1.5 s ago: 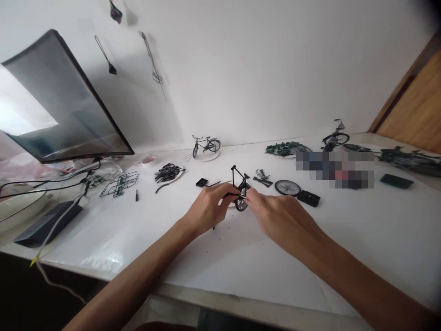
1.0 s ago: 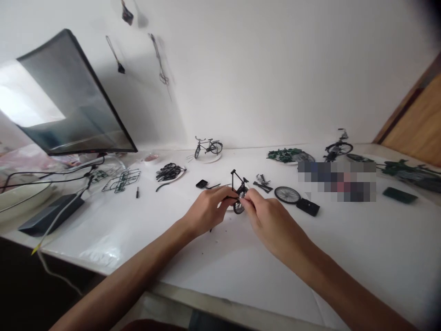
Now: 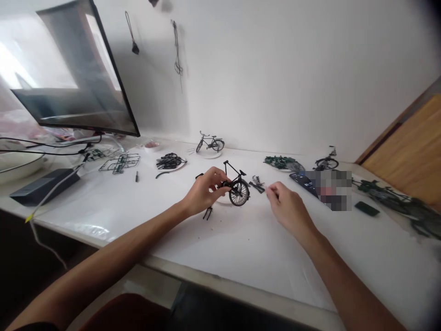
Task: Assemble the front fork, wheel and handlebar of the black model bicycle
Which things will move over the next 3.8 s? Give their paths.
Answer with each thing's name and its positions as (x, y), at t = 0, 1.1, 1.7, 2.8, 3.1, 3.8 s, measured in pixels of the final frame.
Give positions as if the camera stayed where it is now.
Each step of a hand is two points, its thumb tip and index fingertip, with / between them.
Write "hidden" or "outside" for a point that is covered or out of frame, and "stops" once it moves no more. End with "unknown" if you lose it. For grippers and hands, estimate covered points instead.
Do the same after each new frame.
black model bicycle frame with rear wheel: (235, 186) (245, 201) (246, 196) (241, 210) stops
left hand: (229, 189)/(227, 181) (232, 193)/(236, 193) (233, 195)/(235, 187) (231, 196)/(240, 192) (235, 203)/(244, 199) (242, 214)/(241, 209)
right hand: (266, 191)/(268, 197) (248, 194)/(244, 195) (251, 190)/(249, 191) (248, 191)/(244, 201) stops

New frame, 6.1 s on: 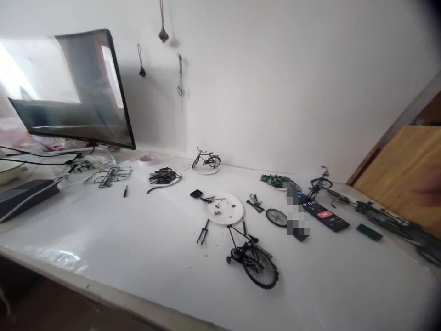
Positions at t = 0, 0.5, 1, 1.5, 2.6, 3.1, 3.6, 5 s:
black model front fork: (203, 234) (203, 234) (203, 234) (203, 234) (203, 234) (203, 234) (201, 220) (216, 200)
curved black model fender: (208, 199) (208, 199) (208, 199) (208, 199) (243, 210) (244, 207) (246, 212) (258, 203)

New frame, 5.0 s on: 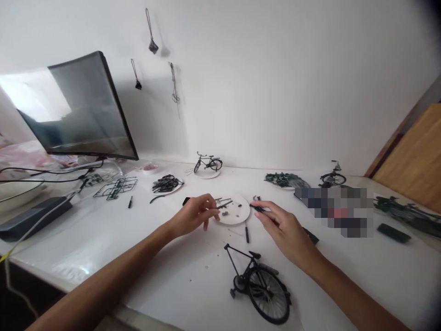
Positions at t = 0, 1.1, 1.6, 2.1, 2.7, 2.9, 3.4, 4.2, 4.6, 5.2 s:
black model front fork: (212, 209) (246, 216) (248, 216) (255, 213) (254, 214) (253, 213) (244, 215) (239, 220) stops
curved black model fender: (259, 209) (254, 224) (252, 225) (245, 223) (245, 226) (244, 228) (239, 220) (238, 221) stops
left hand: (220, 210)/(215, 212) (244, 214)/(242, 218) (251, 226)/(248, 226) (248, 230)/(240, 222) (243, 220)/(247, 218) (244, 220)/(244, 218) (245, 226)/(239, 218) (245, 227)/(239, 219) (244, 227)/(240, 220) (245, 232)/(248, 222)
right hand: (257, 213)/(251, 205) (255, 218)/(246, 211) (253, 211)/(250, 218) (260, 205)/(256, 212) (259, 208)/(257, 206) (259, 208)/(257, 208) (254, 215)/(254, 216) (249, 223)/(246, 222) (246, 223)/(245, 223) (245, 223)/(247, 225)

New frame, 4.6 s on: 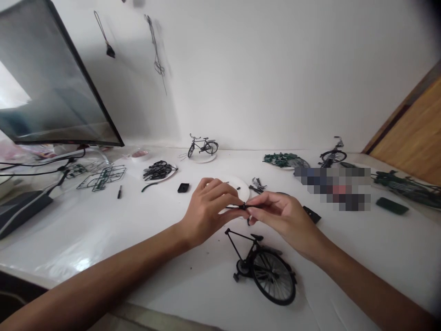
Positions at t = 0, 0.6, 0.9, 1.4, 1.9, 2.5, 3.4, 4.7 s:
left hand: (246, 211)/(242, 204) (249, 216)/(251, 206) (245, 213)/(251, 204) (248, 217)/(248, 206) (247, 217)/(245, 207) (247, 216)/(245, 207) (247, 214)/(236, 198) (247, 221)/(244, 217)

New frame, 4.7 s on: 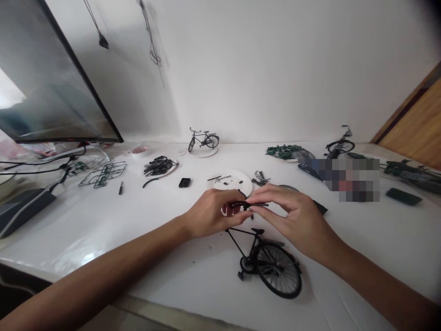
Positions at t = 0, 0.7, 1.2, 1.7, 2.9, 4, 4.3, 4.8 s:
black model front fork: (247, 205) (248, 206) (246, 205) (203, 158) (188, 161) (227, 177) (250, 177) (247, 182)
curved black model fender: (240, 204) (246, 198) (245, 195) (198, 160) hidden (224, 179) (246, 181) (243, 187)
tiny black model brake piece: hidden hidden hidden hidden hidden (239, 181) (254, 184) (248, 186)
left hand: (251, 215)/(248, 210) (252, 219)/(249, 209) (253, 218)/(252, 206) (207, 161)/(208, 165) (191, 164)/(193, 173) (231, 184)/(233, 192) (251, 186)/(255, 195) (248, 191)/(253, 199)
right hand: (254, 205)/(247, 205) (254, 210)/(249, 207) (256, 209)/(252, 211) (265, 194)/(261, 196) (220, 177)/(218, 182) (248, 181)/(252, 182) (263, 185)/(271, 185) (257, 189)/(263, 189)

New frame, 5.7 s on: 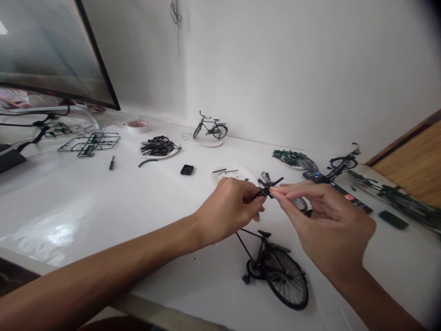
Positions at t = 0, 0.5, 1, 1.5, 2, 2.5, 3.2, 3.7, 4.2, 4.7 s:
black model front fork: (267, 188) (266, 187) (265, 193) (265, 197) (266, 200) (263, 202) (257, 200) (253, 195) (247, 194) (254, 205)
curved black model fender: (260, 193) (259, 192) (255, 198) (255, 203) hidden hidden (251, 202) (245, 192) (240, 192) (247, 202)
small black-handled screwdriver: (258, 214) (258, 214) (258, 214) (258, 214) (258, 214) (258, 214) (258, 214) (258, 214) (287, 193) (290, 191)
tiny black model brake piece: (269, 193) (268, 192) (265, 197) (266, 201) (265, 202) hidden hidden hidden hidden hidden
left hand: (269, 199)/(267, 211) (266, 198)/(265, 211) (262, 201)/(257, 215) (264, 209)/(252, 214) (265, 203)/(261, 218) (268, 197)/(258, 217) (266, 207)/(268, 201) (256, 199)/(254, 194) (250, 199)/(248, 195) (256, 210)/(257, 205)
right hand: (277, 196)/(285, 195) (277, 197)/(282, 194) (274, 197)/(280, 194) (270, 195)/(281, 196) (267, 201)/(272, 194) (272, 202)/(273, 200) (272, 199)/(269, 201) (270, 211)/(257, 210) (293, 195)/(288, 188) (295, 196)/(301, 185)

